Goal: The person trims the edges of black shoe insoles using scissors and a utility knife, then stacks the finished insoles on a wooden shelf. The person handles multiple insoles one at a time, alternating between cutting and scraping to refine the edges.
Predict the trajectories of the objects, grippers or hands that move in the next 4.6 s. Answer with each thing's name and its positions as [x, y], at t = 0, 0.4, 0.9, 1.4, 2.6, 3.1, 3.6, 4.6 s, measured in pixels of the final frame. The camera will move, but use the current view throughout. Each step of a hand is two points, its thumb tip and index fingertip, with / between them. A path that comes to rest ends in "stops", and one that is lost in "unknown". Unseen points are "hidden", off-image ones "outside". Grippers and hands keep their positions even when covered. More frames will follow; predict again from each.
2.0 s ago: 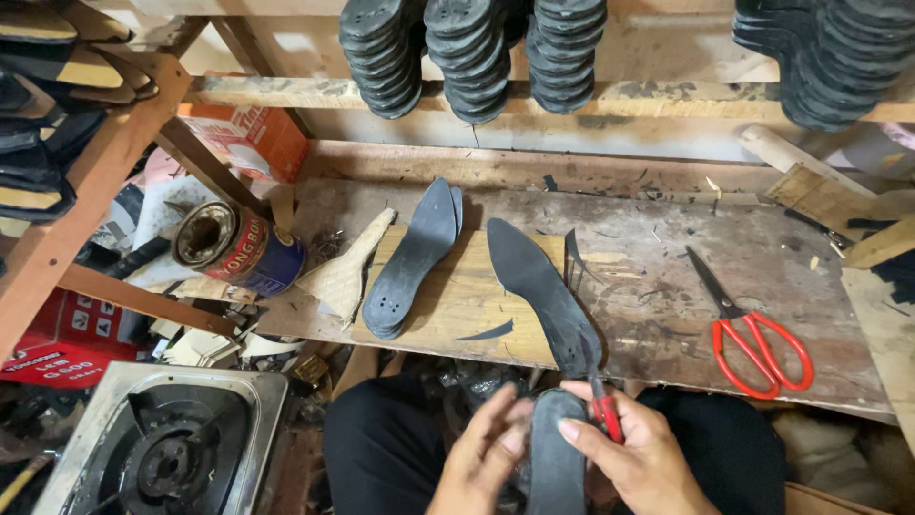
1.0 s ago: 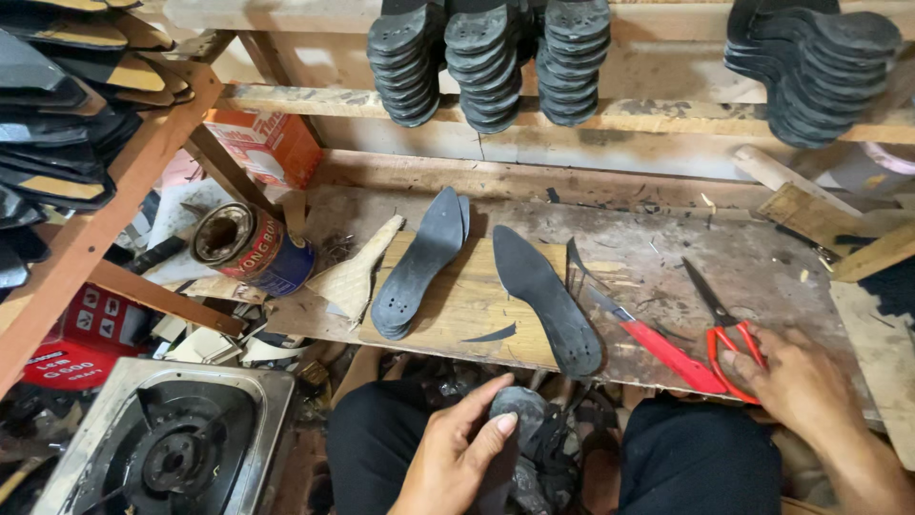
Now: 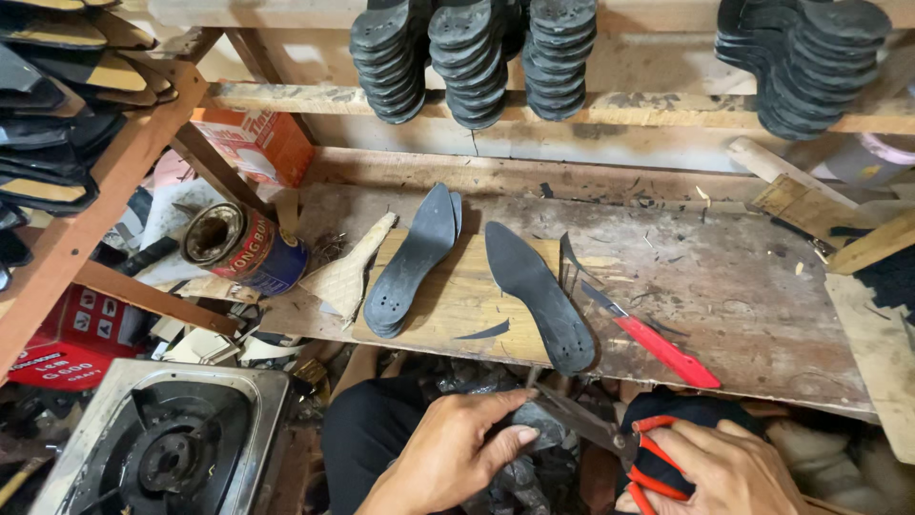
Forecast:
red-handled scissors: [626, 446] [632, 471] [634, 478] [635, 495] [695, 417] [643, 454] [606, 446] [608, 453]
black shoe insole: [503, 446] [500, 446] [500, 448] [478, 456] [561, 472] [531, 448] [494, 396] [403, 245]
left hand: [530, 437]/[532, 393] [529, 455]/[531, 410] [529, 459]/[532, 396] [521, 474]/[528, 405] [467, 449]/[488, 429] [478, 426]/[482, 397] [526, 440]/[515, 383] [533, 360]/[561, 314]
right hand: [645, 495]/[654, 428] outside/[663, 456] outside/[665, 461] [692, 507]/[674, 476] [669, 463]/[682, 469] [622, 479]/[634, 467] [585, 488]/[621, 500] [594, 460]/[605, 467]

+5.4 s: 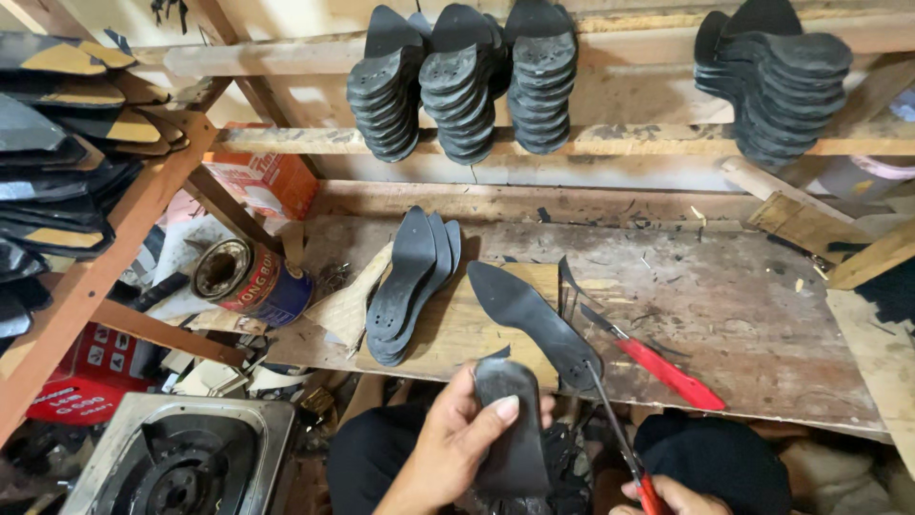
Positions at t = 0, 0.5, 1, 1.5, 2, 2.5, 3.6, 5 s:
red-handled scissors: [635, 465] [614, 457] [670, 457] [600, 487] [605, 498] [590, 485] [594, 490] [703, 325]
black shoe insole: [510, 429] [515, 469] [475, 403] [429, 391] [440, 411] [435, 425] [436, 438] [486, 379]
left hand: [511, 402]/[523, 379] [532, 452]/[537, 399] [448, 388]/[438, 370] [484, 432]/[474, 390] [497, 459]/[493, 423] [495, 452]/[482, 410] [495, 459]/[493, 429] [465, 374]/[509, 370]
right hand: [615, 486]/[626, 470] outside/[641, 449] [673, 507]/[688, 477] outside/[628, 473] outside/[629, 488] outside/[612, 468] [641, 513]/[627, 485] [702, 345]/[731, 327]

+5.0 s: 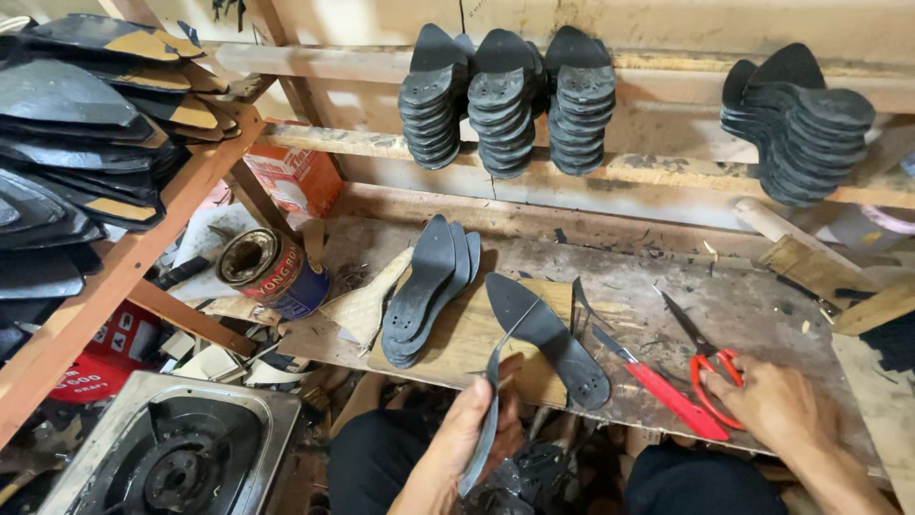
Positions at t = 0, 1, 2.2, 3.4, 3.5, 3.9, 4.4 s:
red utility knife: [665, 391] [702, 410] [613, 509] [652, 473] [606, 514] [629, 469] [641, 454]
black shoe insole: [493, 389] [555, 454] outside outside outside outside outside
left hand: [473, 382]/[515, 383] [546, 422]/[593, 459] [547, 478]/[560, 458] outside/[541, 499] outside/[545, 499] outside/[555, 503] outside/[561, 510]
right hand: [704, 378]/[733, 363] [662, 434]/[676, 372] outside/[608, 480] [658, 498]/[646, 457] outside/[606, 494] [625, 502]/[612, 457] [631, 477]/[625, 434]

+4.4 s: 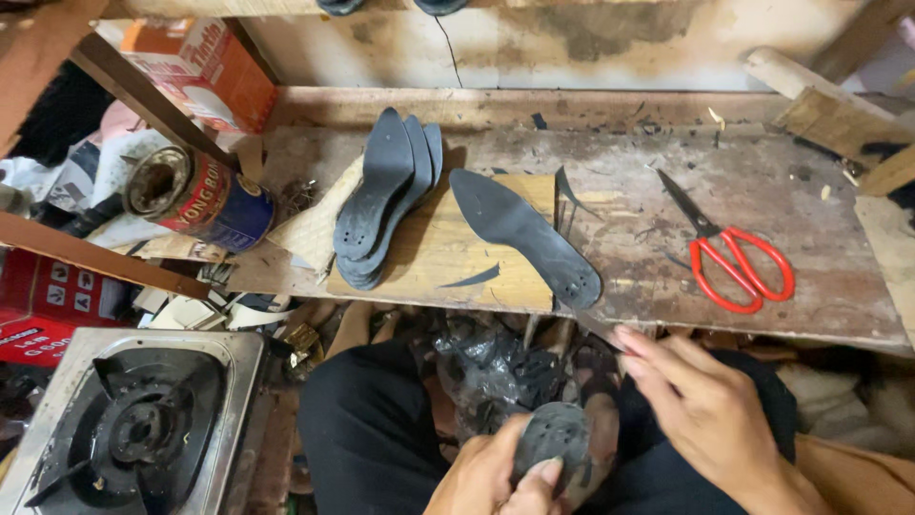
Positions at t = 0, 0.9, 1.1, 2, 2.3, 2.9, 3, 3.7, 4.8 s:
red utility knife: [636, 352] [568, 424] [591, 400] [579, 395] [575, 390] [575, 406] [576, 409] [584, 415] [621, 381]
black shoe insole: [549, 458] [489, 418] [512, 410] [538, 422] [542, 414] [541, 426] [541, 427] [547, 439] [547, 434]
left hand: [546, 451]/[552, 417] [444, 342]/[451, 318] [447, 354]/[453, 326] [488, 390]/[502, 350] [512, 393]/[511, 365] [515, 417]/[514, 373] [513, 420]/[515, 372] [513, 433]/[519, 379] [494, 414]/[490, 372]
right hand: [625, 376]/[618, 333] [547, 460]/[540, 392] [561, 439]/[556, 385] [562, 416]/[558, 358] [556, 414]/[553, 359] [573, 438]/[547, 395] [574, 441]/[547, 398] [584, 445]/[551, 405] [625, 392]/[623, 357]

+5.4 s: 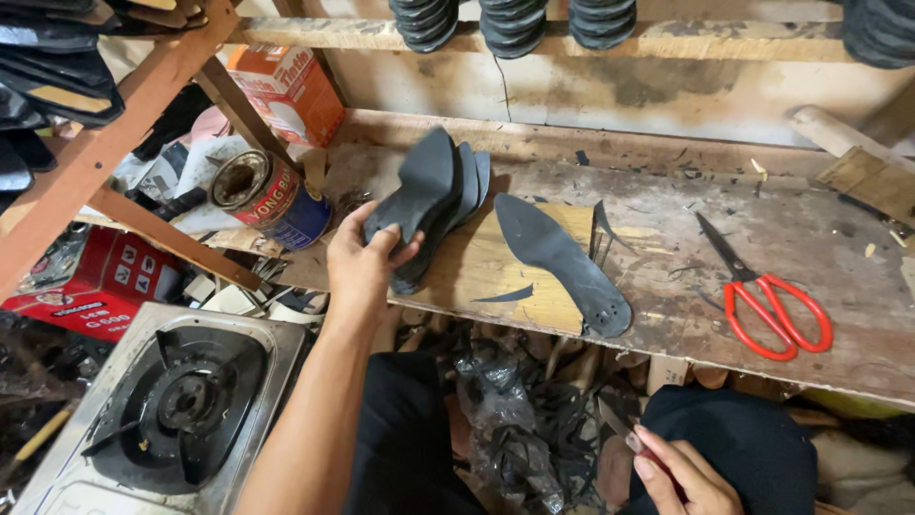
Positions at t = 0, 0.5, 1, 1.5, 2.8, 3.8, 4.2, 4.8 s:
red utility knife: [636, 446] [629, 320] [631, 422] [581, 432] [603, 460] [627, 478] [653, 476] [642, 285]
black shoe insole: [563, 259] [561, 260] [501, 385] [445, 424] [460, 384] [483, 391] [489, 493] [529, 459]
left hand: [396, 229]/[380, 200] [431, 284]/[409, 248] [533, 455]/[543, 382] [489, 411]/[484, 367] [480, 379]/[501, 383] [498, 387]/[514, 376] outside/[584, 500] [544, 440]/[538, 407]
right hand: [643, 460]/[642, 431] [604, 338]/[629, 297] [601, 436]/[598, 371] [582, 459]/[574, 412] [595, 489]/[574, 449] [601, 487]/[598, 437] [600, 496]/[593, 473] [639, 297]/[636, 265]

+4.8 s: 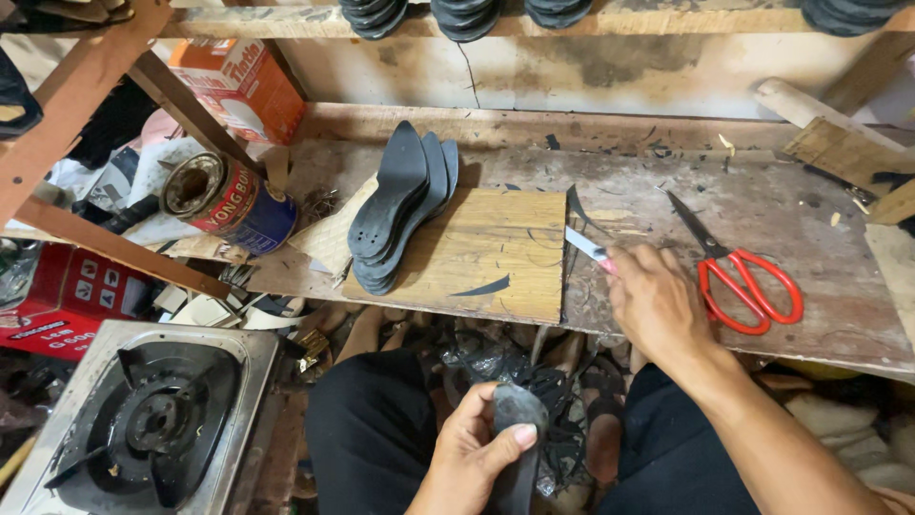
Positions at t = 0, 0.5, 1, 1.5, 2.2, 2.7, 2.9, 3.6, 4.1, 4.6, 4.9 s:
red-handled scissors: [728, 265] [728, 265] [716, 320] [584, 414] [601, 433] [612, 447] [617, 451] [631, 461] [635, 471] [637, 473] [666, 456]
red utility knife: [618, 269] [648, 278] stops
black shoe insole: [516, 451] [502, 425] [500, 418] [518, 431] [509, 443] [511, 441] [509, 442] [512, 432] [489, 431] [480, 433] [452, 370]
left hand: [530, 430]/[523, 398] [505, 393]/[512, 372] [500, 381]/[507, 362] [510, 391]/[515, 366] [515, 409]/[522, 379] [518, 419]/[526, 385] [522, 422]/[527, 388] [524, 433]/[530, 392] [522, 444]/[528, 400] [517, 444]/[526, 400] [419, 363]/[399, 351]
right hand: [617, 280]/[613, 248] [737, 300]/[768, 273] [695, 360]/[689, 334] [564, 467]/[600, 401] [592, 489]/[618, 433] [617, 508]/[640, 449] [622, 507]/[647, 440] [646, 512]/[671, 444] outside/[673, 458] outside/[679, 457] [674, 509]/[686, 457]

